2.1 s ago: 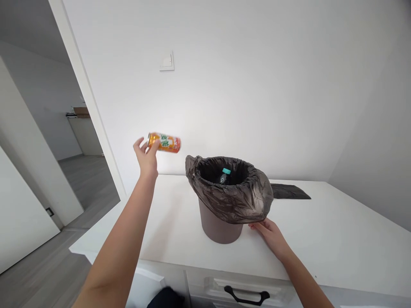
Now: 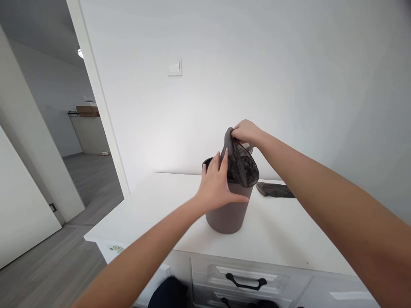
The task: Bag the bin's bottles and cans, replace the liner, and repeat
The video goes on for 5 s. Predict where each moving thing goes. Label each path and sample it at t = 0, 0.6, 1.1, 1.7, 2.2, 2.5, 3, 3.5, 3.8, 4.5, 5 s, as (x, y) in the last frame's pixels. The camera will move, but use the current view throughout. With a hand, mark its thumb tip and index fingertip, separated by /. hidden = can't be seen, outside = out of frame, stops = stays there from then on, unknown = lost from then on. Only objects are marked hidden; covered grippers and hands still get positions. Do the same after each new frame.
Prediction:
dark trash bag with bottles and cans: (239, 161) (220, 153) (224, 160) (224, 156) (224, 156) (226, 162) (225, 160) (226, 163) (225, 162) (220, 167) (223, 165)
right hand: (233, 139)/(235, 138) (235, 145)/(242, 144) (246, 159)/(248, 155) (257, 140)/(257, 139) (259, 123)/(263, 129) (240, 129)/(244, 130) (224, 134)/(224, 139) (223, 139)/(220, 141) (231, 132)/(223, 132) (222, 160)/(220, 160) (225, 154)/(227, 143)

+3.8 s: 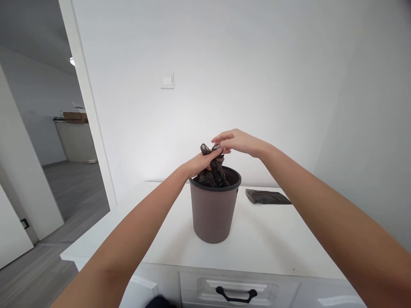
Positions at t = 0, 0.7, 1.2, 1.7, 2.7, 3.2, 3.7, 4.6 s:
mauve plastic waste bin: (214, 211) (214, 211) (214, 211) (214, 211) (214, 211) (214, 211) (214, 211) (206, 207)
left hand: (224, 150)/(227, 157) (217, 150)/(220, 161) (224, 150)/(224, 155) (210, 151)/(212, 154) (199, 159)/(202, 163) (188, 166)/(188, 169) (196, 165)/(194, 165) (204, 196)/(199, 171)
right hand: (219, 145)/(211, 145) (211, 171)/(209, 171) (215, 164)/(216, 154) (213, 167)/(205, 164) (229, 163)/(233, 160) (249, 166)/(246, 164) (237, 162)/(234, 158) (218, 167)/(214, 169)

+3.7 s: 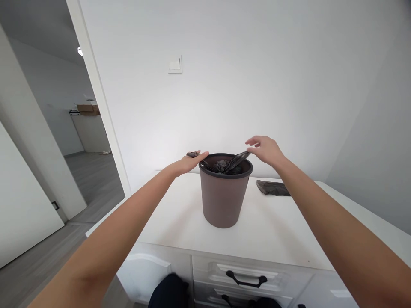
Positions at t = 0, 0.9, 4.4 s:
dark trash bag with bottles and cans: (225, 164) (227, 164) (386, 265)
mauve plastic waste bin: (224, 196) (223, 196) (349, 199)
left hand: (206, 153)/(202, 153) (214, 184)/(209, 159) (260, 193)/(251, 179)
right hand: (249, 151)/(245, 146) (228, 155)/(224, 158) (402, 216)/(398, 211)

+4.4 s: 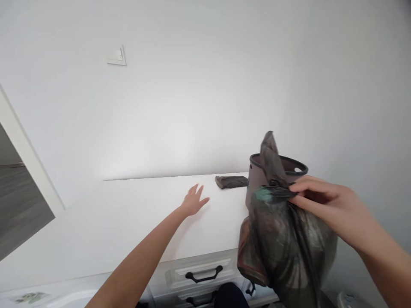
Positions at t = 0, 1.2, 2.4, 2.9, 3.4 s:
dark trash bag with bottles and cans: (289, 240) (204, 177) (197, 181) stops
spare dark bin liner: (232, 182) (232, 182) (188, 228) (185, 232) (187, 243)
left hand: (214, 195)/(207, 182) (160, 211)/(156, 204) (173, 228)/(175, 223) (169, 233)/(172, 223) (184, 231)/(182, 231)
right hand: (294, 199)/(293, 195) (218, 173)/(218, 171) (193, 246)/(186, 232) (183, 241)/(183, 244) (205, 219)/(203, 222)

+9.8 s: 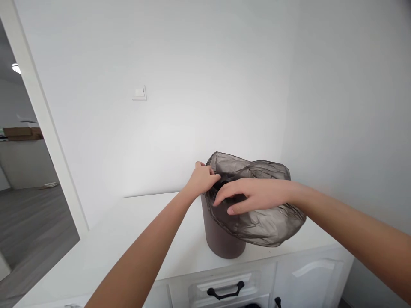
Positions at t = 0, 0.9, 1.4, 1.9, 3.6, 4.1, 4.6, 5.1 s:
dark trash bag with bottles and cans: hidden hidden hidden hidden (214, 184) (206, 192) (206, 227) (209, 229)
spare dark bin liner: (257, 205) (236, 195) (230, 196) (233, 201) (298, 191) stops
left hand: (220, 175)/(216, 178) (199, 201)/(203, 198) (212, 212)/(213, 211) (229, 186)/(230, 189) (164, 250)/(165, 243) (161, 252)/(164, 247) (170, 251)/(173, 238) (192, 241)/(198, 240)
right hand: (231, 211)/(216, 209) (254, 183)/(251, 182) (259, 210)/(252, 202) (273, 195)/(265, 193) (230, 193)/(230, 189) (214, 210)/(211, 209) unknown

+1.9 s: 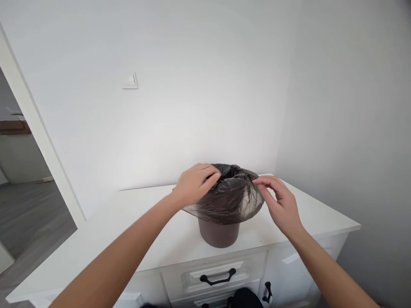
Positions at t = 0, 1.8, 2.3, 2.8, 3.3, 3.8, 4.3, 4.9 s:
dark trash bag with bottles and cans: hidden (208, 177) (200, 185) (198, 219) (200, 220) (203, 214) (202, 213) (195, 217)
spare dark bin liner: (226, 193) (291, 183) stops
left hand: (217, 178)/(219, 181) (156, 242)/(158, 235) (153, 243)/(157, 238) (161, 243)/(164, 230) (183, 233)/(190, 231) (169, 230)/(174, 221) (162, 223)/(166, 222) (163, 230)/(166, 231)
right hand: (263, 187)/(255, 185) (223, 186)/(224, 182) (208, 202)/(204, 202) unknown

